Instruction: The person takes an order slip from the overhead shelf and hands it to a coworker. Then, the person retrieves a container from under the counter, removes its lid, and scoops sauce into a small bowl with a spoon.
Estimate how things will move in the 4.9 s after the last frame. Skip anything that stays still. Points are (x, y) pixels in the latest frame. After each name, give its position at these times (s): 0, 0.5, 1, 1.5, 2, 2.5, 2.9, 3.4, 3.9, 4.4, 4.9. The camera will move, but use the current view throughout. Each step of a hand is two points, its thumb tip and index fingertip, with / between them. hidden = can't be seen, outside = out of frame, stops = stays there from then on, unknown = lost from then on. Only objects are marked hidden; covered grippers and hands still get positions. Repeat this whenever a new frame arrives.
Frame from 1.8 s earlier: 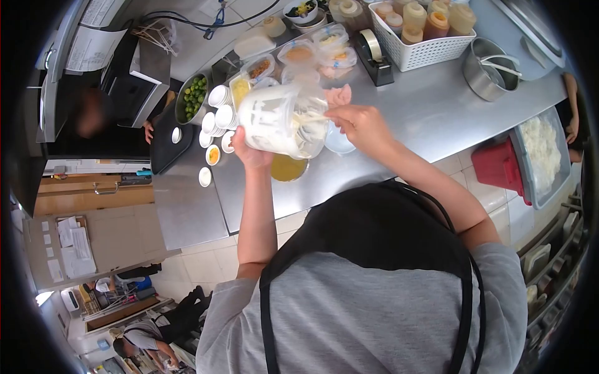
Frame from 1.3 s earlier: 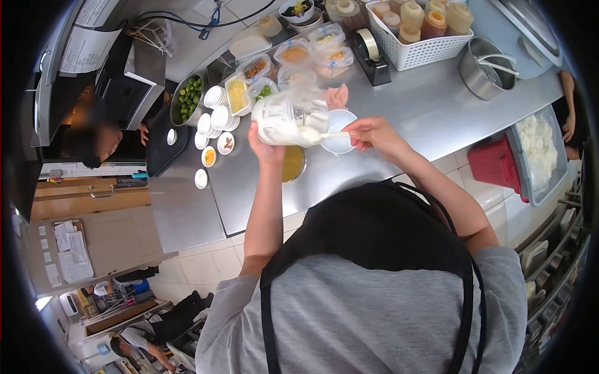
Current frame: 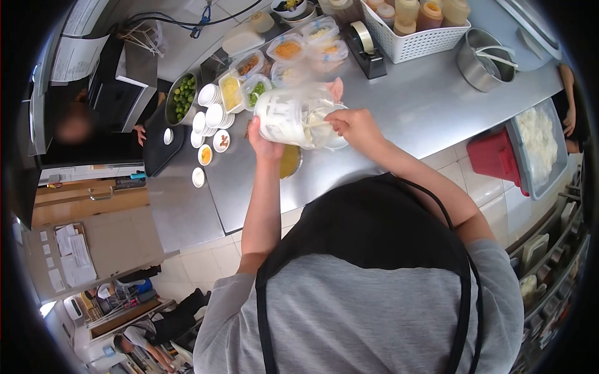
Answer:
clear plastic tub of white sauce: (294, 118) (278, 111) (263, 119) (295, 120) (272, 120) (268, 125) (280, 112) (244, 93) (235, 98) (237, 74) (231, 81)
white plastic spoon: (318, 124) (319, 124) (341, 121) (321, 121) (324, 110) (340, 119) (325, 110) (292, 93) (231, 68) (228, 60) (225, 52)
left hand: (252, 116)/(269, 96) (238, 115)/(252, 96) (224, 126)/(237, 106) (249, 115)/(269, 96) (232, 124)/(247, 104) (226, 132)/(241, 111) (232, 119)/(254, 91) (213, 97)/(249, 60) (198, 98)/(236, 56) (181, 99)/(202, 50) unknown
right hand: (338, 118)/(328, 112) (349, 121)/(341, 121) (376, 127)/(362, 119) (349, 116)/(340, 114) (362, 116)/(353, 113) (379, 127)/(367, 117) (313, 119)/(302, 110) (269, 118)/(255, 106) (273, 111)/(258, 91) (283, 89)/(278, 79) (274, 94)/(278, 85)

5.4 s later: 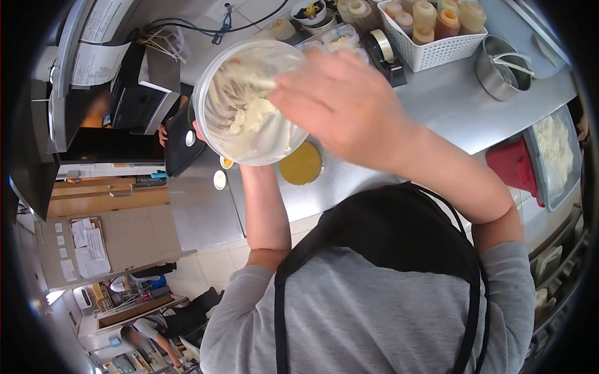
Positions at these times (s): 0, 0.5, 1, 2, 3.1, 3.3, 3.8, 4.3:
clear plastic tub of white sauce: (250, 98) (245, 104) hidden hidden (276, 107) (285, 101) (279, 106) (271, 114)
white plastic spoon: (262, 84) (259, 103) (250, 111) hidden (312, 90) (320, 114) (334, 122) (357, 125)
right hand: (300, 116)/(299, 105) (298, 119)/(286, 106) (290, 126)/(289, 118) (278, 150)/(265, 141) (335, 92)/(327, 85) (335, 107)/(332, 107) (368, 120)/(364, 119) (392, 125)/(385, 122)

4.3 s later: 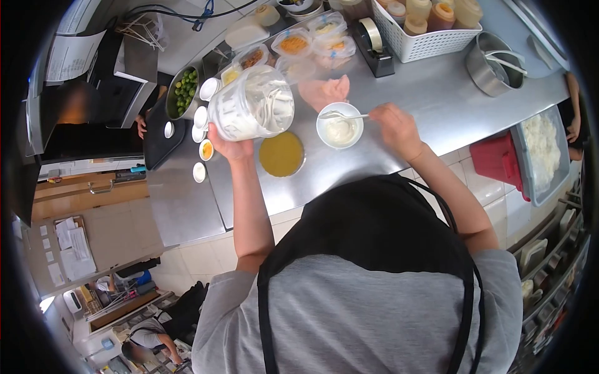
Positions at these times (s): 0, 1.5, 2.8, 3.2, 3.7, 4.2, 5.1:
clear plastic tub of white sauce: (252, 104) (263, 101) (285, 103) (279, 97) (247, 101) (254, 107) (266, 119)
white plastic spoon: (343, 116) (341, 99) hidden (296, 123) (329, 92) (352, 100) (280, 99)
left hand: (208, 122)/(222, 93) (221, 111)/(235, 89) (233, 105)/(258, 81) (225, 106)/(249, 75) (202, 120)/(219, 88) (210, 122)/(228, 93) (203, 117)/(244, 66)
right hand: (380, 117)/(373, 113) (378, 114)/(369, 107) (332, 99)/(320, 92) (318, 116)/(305, 114) (373, 108)/(361, 100) (388, 115)/(378, 104) (319, 127)/(302, 109)

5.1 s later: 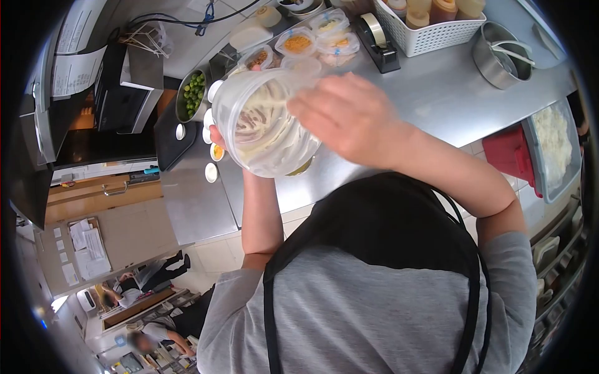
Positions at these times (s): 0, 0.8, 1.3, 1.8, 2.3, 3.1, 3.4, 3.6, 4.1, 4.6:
clear plastic tub of white sauce: (267, 122) (266, 113) (256, 88) (266, 92) (274, 81) (274, 85) (273, 89) (278, 91) (279, 81) (250, 107)
white plastic spoon: (276, 103) (282, 89) (289, 89) (295, 89) (301, 89) (301, 112) (301, 86) (304, 88) (310, 94) (348, 85)
left hand: (205, 123)/(244, 71) (199, 125)/(236, 65) (195, 115)/(222, 62) (195, 115)/(227, 58) (213, 99)/(238, 57) (220, 99)/(241, 66) (221, 103)/(239, 72) (227, 99)/(246, 70) (232, 89)/(250, 62) (211, 123)/(222, 97)
right hand: (317, 128)/(298, 111) (322, 118)/(302, 101) (310, 102)/(302, 88) (325, 84)/(305, 71) (333, 86)/(315, 73) (332, 109)/(323, 105) (336, 86)/(329, 82) (322, 83)/(310, 75) (326, 90)/(319, 90) (388, 98)/(379, 87)

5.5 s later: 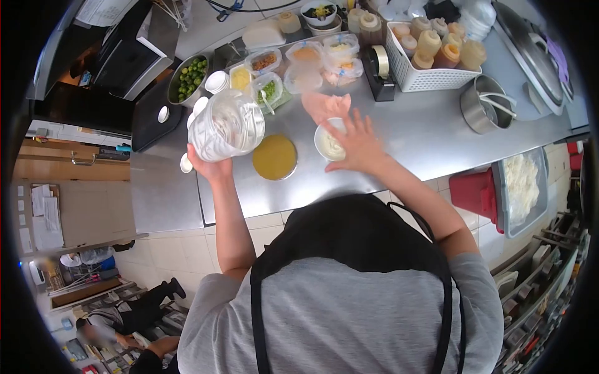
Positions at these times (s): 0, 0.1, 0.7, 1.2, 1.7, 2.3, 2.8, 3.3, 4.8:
clear plastic tub of white sauce: (226, 126) (221, 132) (168, 186) (172, 202) (168, 196) (176, 180) (200, 177) (196, 183) (204, 197)
white plastic spoon: (368, 136) (370, 139) (346, 112) (256, 121) (265, 121) (254, 120) (254, 120) hidden hidden
small white bowl: (332, 140) (332, 140) (300, 114) (227, 129) (236, 127) (240, 124) (240, 124) (237, 124) (310, 8)
pink cloth: (325, 105) (325, 105) (325, 105) (325, 105) (325, 105) (320, 112) (345, 111) (351, 111) (351, 111)
left hand: (186, 143)/(200, 116) (181, 151)/(194, 123) (148, 213)/(151, 187) (153, 226)/(156, 204) (149, 217)/(154, 195) (160, 196)/(166, 175) (182, 190)/(190, 170) (178, 195)/(186, 176) (185, 216)/(190, 195)
right hand: (333, 157)/(327, 116) (329, 163)/(317, 118) (300, 137)/(281, 82) (228, 144)/(207, 112) (234, 143)/(217, 105) (323, 111)/(322, 103) (352, 107)/(348, 101) (231, 141)/(223, 107) (315, 1)/outside

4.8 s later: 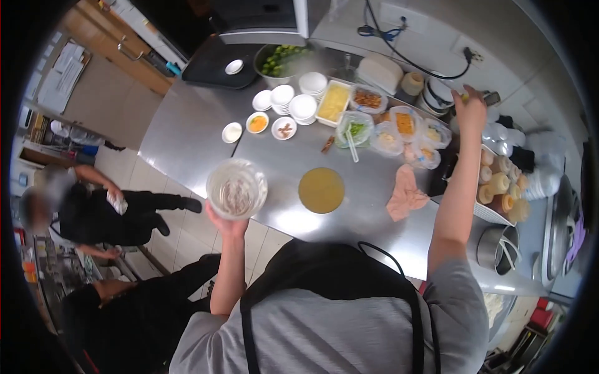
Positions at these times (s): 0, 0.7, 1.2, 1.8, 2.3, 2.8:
clear plastic tub of white sauce: (236, 189) (220, 178) (219, 165) (234, 146) (254, 145) (258, 147)
left hand: (207, 196)/(223, 177) (193, 175)/(211, 161) (194, 161)/(212, 149) (207, 142)/(228, 130) (226, 136)/(250, 124) (232, 134)/(257, 126)
right hand: (451, 90)/(464, 83) (283, 129)/(282, 127) (285, 126)/(284, 124) (289, 131)/(288, 128) (81, 290)/(81, 285) unknown

